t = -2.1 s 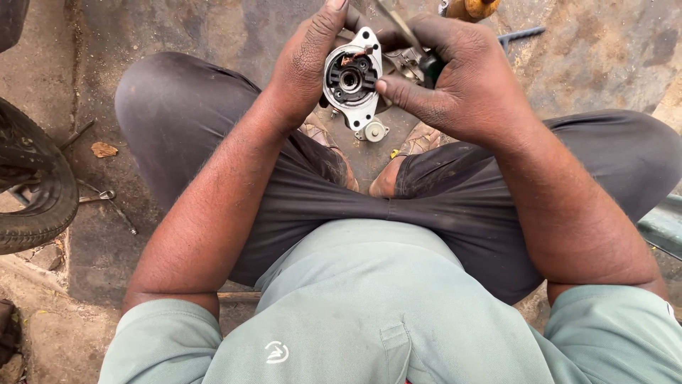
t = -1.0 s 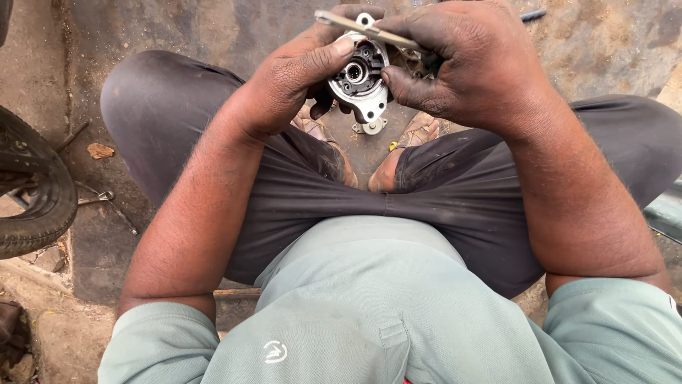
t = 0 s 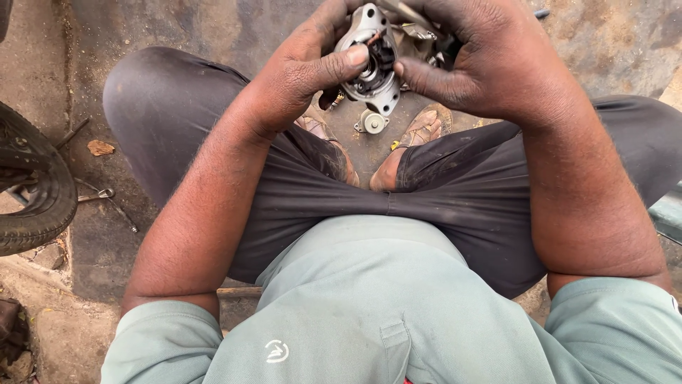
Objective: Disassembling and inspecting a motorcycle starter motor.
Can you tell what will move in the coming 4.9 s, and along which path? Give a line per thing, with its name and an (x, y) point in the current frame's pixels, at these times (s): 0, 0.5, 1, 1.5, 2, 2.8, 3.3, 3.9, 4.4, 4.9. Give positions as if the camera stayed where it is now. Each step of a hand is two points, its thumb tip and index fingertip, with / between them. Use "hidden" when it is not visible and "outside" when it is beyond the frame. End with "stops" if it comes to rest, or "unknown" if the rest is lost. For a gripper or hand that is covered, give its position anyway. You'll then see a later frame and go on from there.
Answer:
silver starter motor housing with brush holder: (368, 62) (377, 93) (353, 69) (348, 83) (347, 90) (352, 55) (365, 25) (365, 40) (354, 54) (359, 13)
green-handled screwdriver: (426, 27) (401, 55) (413, 49) (399, 56) (389, 67) (396, 43) (409, 22) (443, 64) (415, 29) outside
left hand: (358, 63)/(375, 2) (373, 50)/(389, 49) (347, 4)/(366, 47) (332, 3)/(357, 52) (343, 9)/(353, 55) outside/(345, 15) (346, 3)/outside (354, 10)/(371, 5) (346, 21)/(349, 17) (344, 0)/outside
right hand: (402, 66)/(395, 15) (392, 72)/(381, 19) (385, 92)/(373, 25) (368, 113)/(365, 41) (366, 118)/(365, 67) (375, 79)/(375, 27) (368, 45)/(385, 5) (386, 9)/(395, 28) (372, 23)/(379, 18) outside/(372, 10)

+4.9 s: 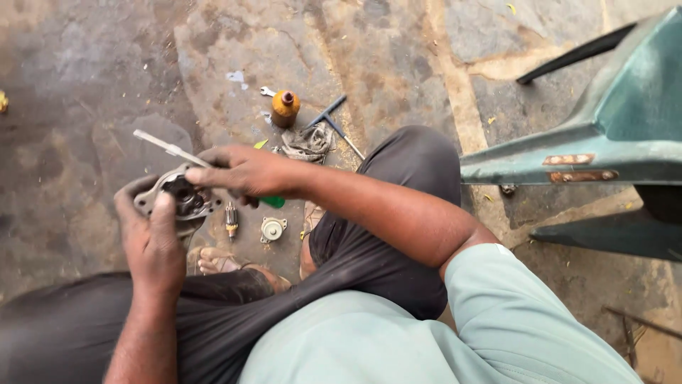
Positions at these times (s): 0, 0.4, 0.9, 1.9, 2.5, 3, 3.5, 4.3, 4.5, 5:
silver starter motor housing with brush holder: (180, 196) (195, 200) (198, 202) outside outside outside outside outside outside (138, 247)
green-handled screwdriver: (211, 169) (228, 189) (232, 193) (197, 302) (170, 360) (172, 359) (169, 367) (163, 371) (162, 368) (199, 196)
left hand: (163, 196)/(153, 181) (196, 206)/(168, 185) (199, 205)/(166, 188) outside outside outside outside outside outside (132, 258)/(104, 235)
right hand: (190, 175)/(192, 187) (205, 190)/(202, 189) (206, 190)/(202, 193) (209, 318)/(177, 286) (207, 358)/(175, 356) (208, 359)/(179, 354) (207, 368)/(170, 366) (199, 372)/(166, 371) (190, 371)/(166, 361) (174, 226)/(169, 202)

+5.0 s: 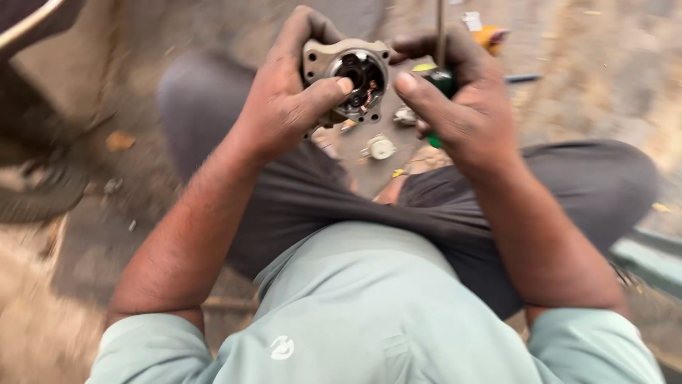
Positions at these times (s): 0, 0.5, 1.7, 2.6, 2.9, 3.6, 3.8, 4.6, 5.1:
silver starter motor housing with brush holder: (352, 79) (422, 65) (414, 55) (417, 53) (414, 50) (421, 52) (416, 43) (331, 54) (386, 24)
green-handled screwdriver: (440, 70) (486, 54) (462, 57) (469, 55) (474, 51) (465, 61) (467, 57) (395, 40) (371, 34)
left hand: (344, 86)/(332, 46) (417, 56)/(411, 26) (400, 26)/(407, 13) (411, 36)/(406, 16) (413, 59)/(403, 22) (419, 63)/(413, 16) (414, 55)/(399, 23) (366, 46)/(361, 50) (389, 33)/outside
right hand: (398, 84)/(404, 57) (459, 46)/(447, 32) (446, 48)/(450, 33) (447, 42)/(448, 29) (447, 39)/(447, 32) (444, 52)/(447, 36) (447, 52)/(451, 53) unknown

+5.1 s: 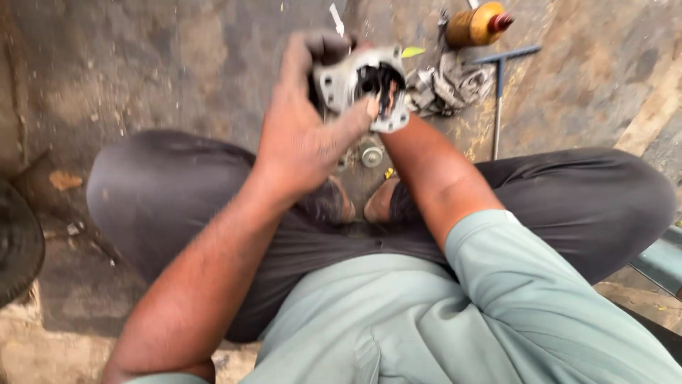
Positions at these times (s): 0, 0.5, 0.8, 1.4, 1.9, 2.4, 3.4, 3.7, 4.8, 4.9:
silver starter motor housing with brush holder: (368, 90) (375, 81) (380, 108) (400, 121) (394, 118) (396, 125) (402, 125) (399, 124) (402, 131) (401, 131)
green-handled screwdriver: (341, 28) (334, 29) (351, 7) (519, 127) (467, 124) (468, 122) (453, 139) (452, 144) (451, 159) (452, 156)
left hand: (374, 103)/(340, 49) (382, 100)/(351, 35) (383, 127)/(358, 59) (401, 136)/(380, 79) (400, 126)/(375, 80) (403, 133)/(379, 80) (408, 137)/(387, 89) (416, 136)/(385, 87) (410, 142)/(385, 89) (410, 141)/(387, 89)
right hand: (319, 65)/(323, 50) (326, 49)/(328, 39) (343, 14)/(343, 7) (490, 92)/(479, 85) (437, 131)/(433, 123) (439, 129)/(442, 121) (440, 137)/(433, 132) (430, 138)/(435, 134) (436, 137)/(442, 143) (436, 136)/(441, 142)

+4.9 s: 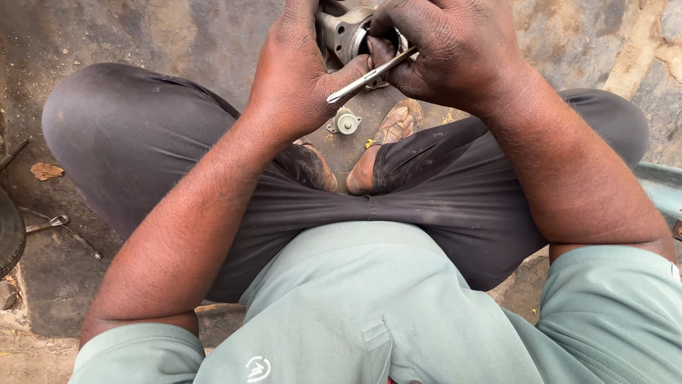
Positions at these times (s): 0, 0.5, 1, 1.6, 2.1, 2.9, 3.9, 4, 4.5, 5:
left hand: (369, 61)/outside (369, 67)/(341, 5) (368, 65)/(339, 10) (372, 68)/(342, 10) (371, 66)/(340, 12) (372, 61)/(340, 14) (373, 59)/outside (376, 61)/outside (369, 67)/(339, 4) (371, 65)/(341, 7)
right hand: (388, 38)/(391, 36) (391, 45)/(391, 38) (390, 42)/(377, 28) (382, 49)/(391, 36) (385, 46)/(391, 37) (386, 35)/(381, 33) (385, 45)/(376, 21) (388, 45)/(378, 24) (383, 64)/(380, 32) (383, 64)/(380, 40)

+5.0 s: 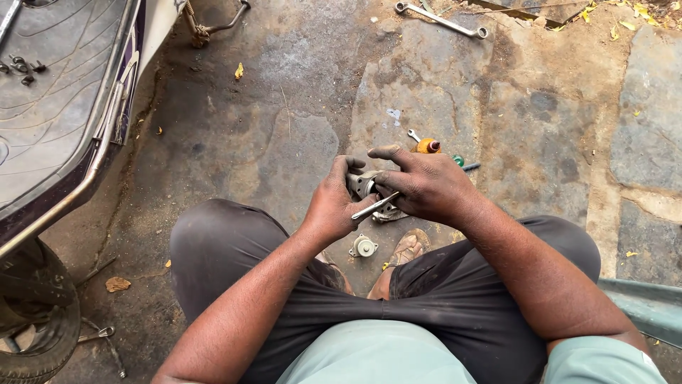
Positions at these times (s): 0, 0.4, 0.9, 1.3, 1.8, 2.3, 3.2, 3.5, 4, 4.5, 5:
silver starter motor housing with brush holder: (370, 190) (371, 187) (364, 186) (363, 187) (362, 185) (365, 187) (365, 186) (365, 185) (361, 185) (367, 182) (360, 173)
green-handled screwdriver: (397, 194) (400, 193) (388, 195) (389, 195) (389, 194) (392, 193) (394, 189) (393, 192) (393, 186) (457, 139) (454, 131)
left hand: (378, 197)/(359, 166) (378, 197)/(360, 167) (371, 194)/(355, 164) (371, 194)/(355, 166) (371, 194)/(353, 163) (373, 195)/(355, 164) (373, 192)/(355, 163) (374, 193)/(355, 163) (370, 191)/(354, 164) (367, 188)/(353, 160) (360, 179)/(344, 154)
right hand: (384, 195)/(381, 182) (387, 196)/(377, 180) (387, 186)/(379, 175) (388, 189)/(384, 180) (383, 191)/(376, 180) (376, 188)/(375, 177) (375, 188)/(376, 177) (377, 187)/(377, 176) (373, 185)/(374, 172) (456, 100)/(447, 108) (451, 139)/(441, 117)

